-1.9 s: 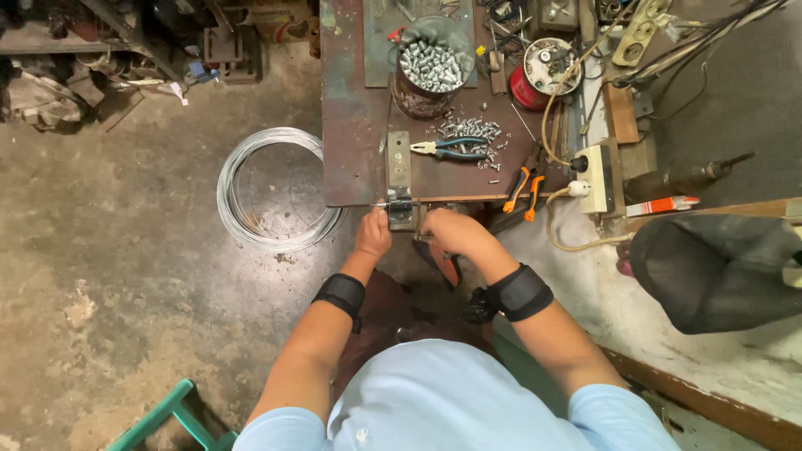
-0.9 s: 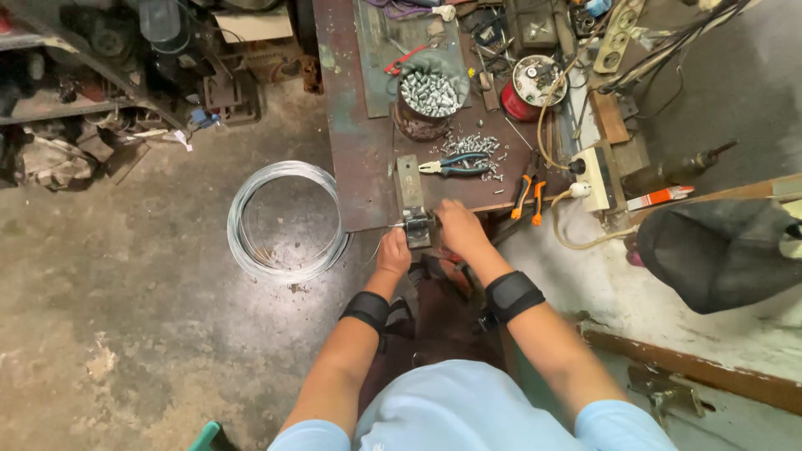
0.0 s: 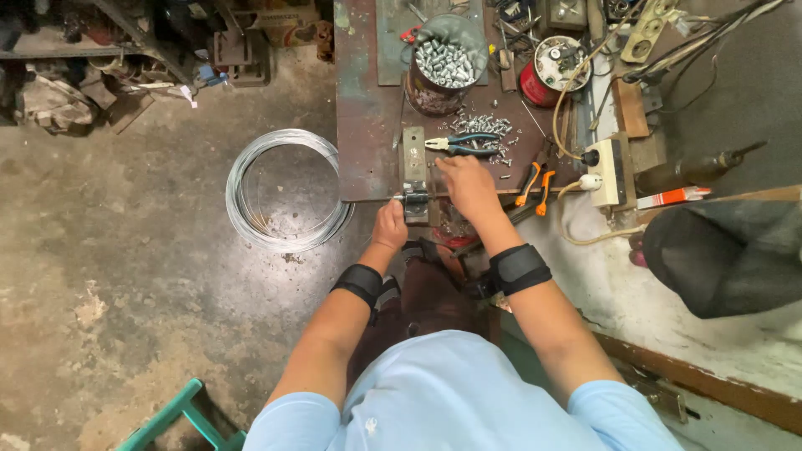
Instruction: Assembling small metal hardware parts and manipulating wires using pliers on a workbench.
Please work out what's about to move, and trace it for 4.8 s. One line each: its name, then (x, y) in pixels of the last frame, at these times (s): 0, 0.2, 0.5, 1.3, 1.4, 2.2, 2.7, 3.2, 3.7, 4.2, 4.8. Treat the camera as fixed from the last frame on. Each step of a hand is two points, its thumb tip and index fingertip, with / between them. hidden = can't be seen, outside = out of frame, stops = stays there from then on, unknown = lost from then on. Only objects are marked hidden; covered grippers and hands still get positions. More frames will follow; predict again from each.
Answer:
metal crank handle of wire-winding jig: (435, 179) (433, 204) (439, 210) (437, 220) (437, 200) (436, 195) (435, 217) (434, 176) (439, 223) (432, 173) (435, 207)
right hand: (448, 178)/(436, 161) (445, 219)/(445, 208) (455, 224)/(451, 213) (452, 239)/(451, 230) (452, 208)/(449, 199) (450, 197)/(447, 188) (448, 239)/(443, 225) (448, 169)/(441, 159) (455, 236)/(448, 225) (447, 172)/(437, 155) (441, 221)/(444, 214)

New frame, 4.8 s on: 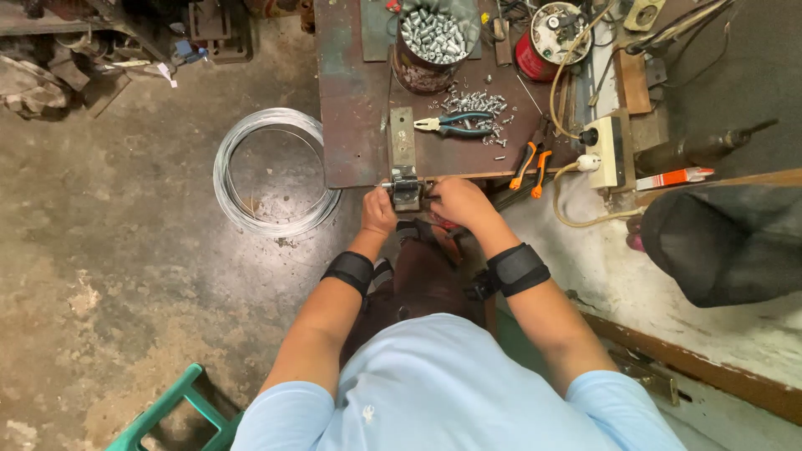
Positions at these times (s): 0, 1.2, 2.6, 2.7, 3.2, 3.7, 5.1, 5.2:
metal crank handle of wire-winding jig: (427, 192) (428, 207) (429, 196) (428, 195) (427, 155) (427, 190) (422, 172) (420, 162)
length of thin silver wire: (383, 184) (382, 185) (387, 186) (387, 185) (389, 205) (387, 195) (384, 173) (386, 174)
left hand: (384, 188)/(392, 188) (386, 189)/(389, 198) (396, 194)/(389, 197) (388, 187)/(388, 196) (394, 173)/(391, 188) stops
right hand: (433, 205)/(437, 199) (438, 228)/(439, 218) (432, 207)/(437, 207) (432, 205)/(433, 205) (436, 141)/(435, 137) (432, 203)/(434, 200) (427, 173)/(429, 168) (427, 155)/(429, 151)

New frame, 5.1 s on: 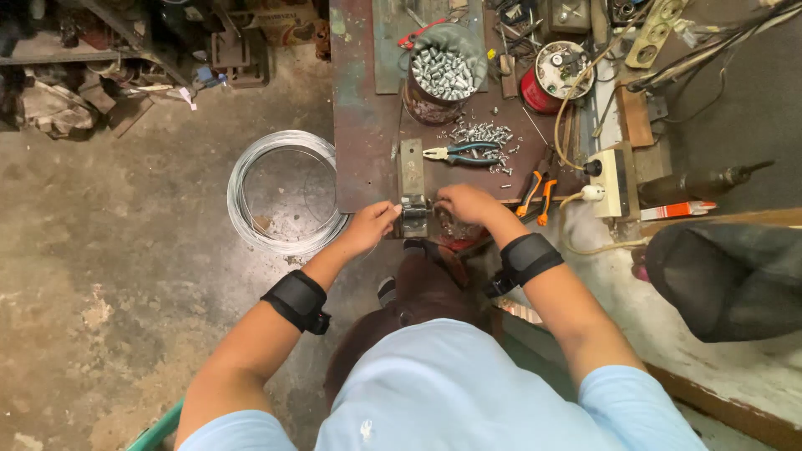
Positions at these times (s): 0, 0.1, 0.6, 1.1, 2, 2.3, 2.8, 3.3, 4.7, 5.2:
metal crank handle of wire-winding jig: (434, 204) (431, 195) (436, 228) (443, 208) (449, 204) stops
length of thin silver wire: (396, 208) (398, 209) (389, 219) (363, 223) (373, 254) (377, 238) (364, 156) (351, 163) stops
orange-handled cutting pliers: (539, 188) (539, 188) (539, 188) (539, 188) (544, 171) (539, 176) (522, 171) (483, 170) (473, 204) (474, 201)
small silver wire spring: hidden hidden hidden (369, 209) (419, 217) (429, 193) (437, 156) (435, 140) (441, 158) (443, 159)
left hand: (400, 209)/(392, 224) (400, 209)/(393, 225) (393, 207)/(387, 222) (379, 216)/(366, 203) (424, 234)/(420, 215) (419, 196)/(422, 187) (418, 159)/(418, 154) (418, 148)/(416, 144) (425, 165)/(424, 162) (426, 166)/(425, 162)
right hand: (438, 207)/(441, 201) (439, 191)/(441, 186) (443, 245)/(449, 251) (454, 224)/(460, 217) (514, 192)/(550, 178) (520, 193)/(548, 184) (528, 177)/(527, 180) (493, 180)/(486, 171) (492, 196)/(482, 209) (495, 194)/(481, 205)

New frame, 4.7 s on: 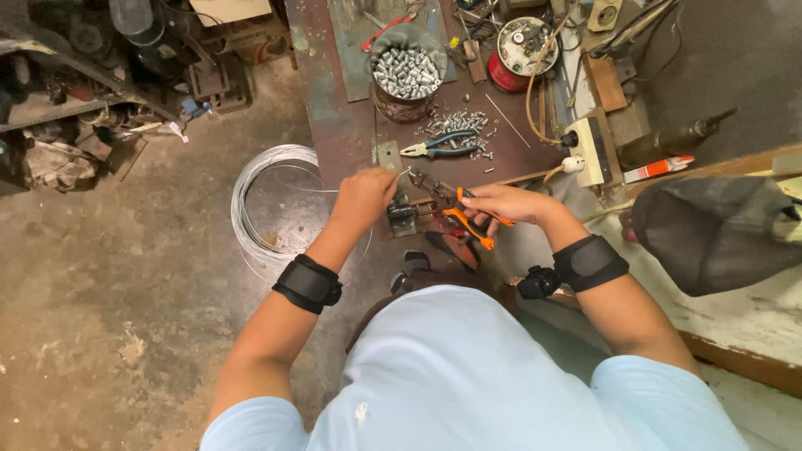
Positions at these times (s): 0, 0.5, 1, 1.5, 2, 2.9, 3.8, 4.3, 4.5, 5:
length of thin silver wire: (323, 190) (323, 190) (325, 187) (325, 177) (329, 160) (339, 151) (343, 152) (335, 150) (311, 149) (285, 116)
orange-handled cutting pliers: (456, 204) (457, 200) (457, 201) (459, 199) (458, 191) (460, 184) (460, 191) (468, 176) (481, 174) (495, 160)
small silver wire spring: (410, 172) (411, 172) (412, 175) (412, 177) (414, 172) (422, 168) (428, 170) (442, 175) (448, 176) (463, 181)
left hand: (395, 181)/(395, 178) (395, 182)/(394, 178) (396, 184)/(396, 177) (392, 188)/(394, 183) (390, 183)/(399, 169) (396, 177)/(408, 160) (400, 182)/(414, 165) (391, 172)/(400, 159) (378, 156)/(374, 154) (359, 157)/(357, 158)
right hand: (466, 199)/(462, 211) (470, 196)/(460, 207) (469, 196)/(460, 205) (472, 193)/(468, 209) (465, 186)/(458, 206) (469, 183)/(451, 212) (451, 217)/(458, 210) (460, 197)/(475, 191) (471, 193)/(487, 193) (484, 177)/(506, 179)

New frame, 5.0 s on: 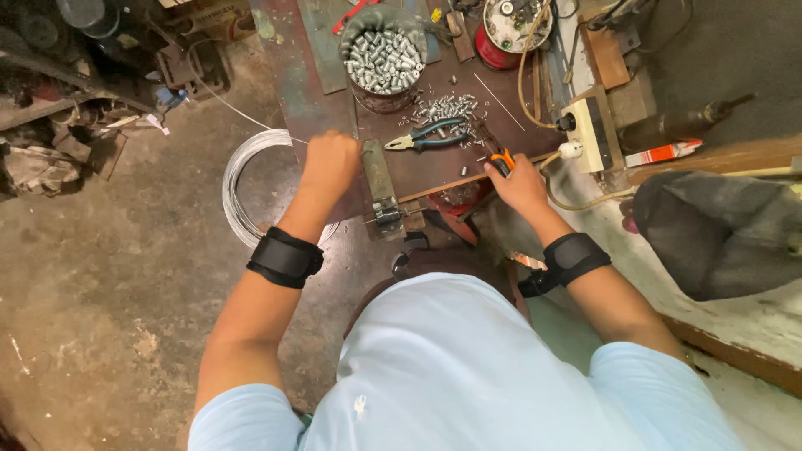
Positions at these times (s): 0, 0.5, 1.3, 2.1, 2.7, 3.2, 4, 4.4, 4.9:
length of thin silver wire: (263, 125) (276, 119) (304, 116) stops
blue-handled combination pliers: (419, 139) (419, 139) (419, 139) (419, 139) (419, 139) (421, 152) (420, 154) (408, 174) (402, 175)
small silver wire spring: (464, 170) (464, 170) (467, 179) (415, 166) (374, 166) (349, 147) (354, 153) stops
left hand: (350, 157)/(348, 159) (359, 152)/(364, 151) (381, 188)/(376, 172) (389, 195)/(378, 180) (374, 173)/(368, 161) (347, 150)/(351, 138) (352, 160)/(349, 146) stops
right hand: (486, 168)/(510, 166) (488, 170)/(515, 149) (466, 184)/(469, 174) (425, 166)/(423, 156) (414, 147)/(406, 144) (432, 168)/(433, 146) (435, 154)/(438, 163) (427, 165)/(412, 176) (423, 173)/(421, 186)

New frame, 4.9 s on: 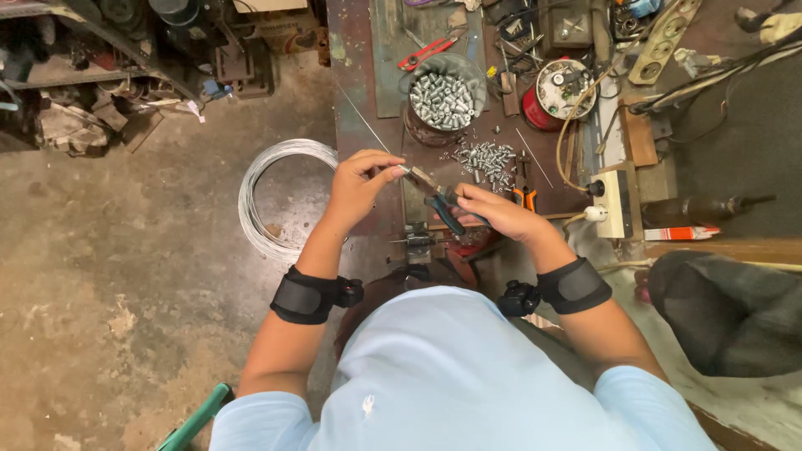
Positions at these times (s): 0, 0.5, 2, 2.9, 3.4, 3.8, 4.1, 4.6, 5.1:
small silver wire spring: (405, 169) (405, 162) (401, 161) (402, 161) (402, 164) (391, 147) (386, 144) (388, 149) (404, 164)
left hand: (400, 173)/(400, 162) (403, 167)/(403, 157) (399, 163)/(402, 153) (398, 161)/(402, 154) (400, 166)/(400, 160) (386, 148)/(394, 142) (380, 145)/(387, 133) (380, 145)/(384, 146) (401, 165)/(404, 157)
right hand: (460, 198)/(454, 210) (457, 185)/(441, 197) (449, 183)/(446, 198) (451, 183)/(433, 193) (451, 185)/(431, 195) (456, 182)/(434, 184) (460, 181)/(434, 188) (455, 192)/(433, 194) (454, 190)/(432, 192)

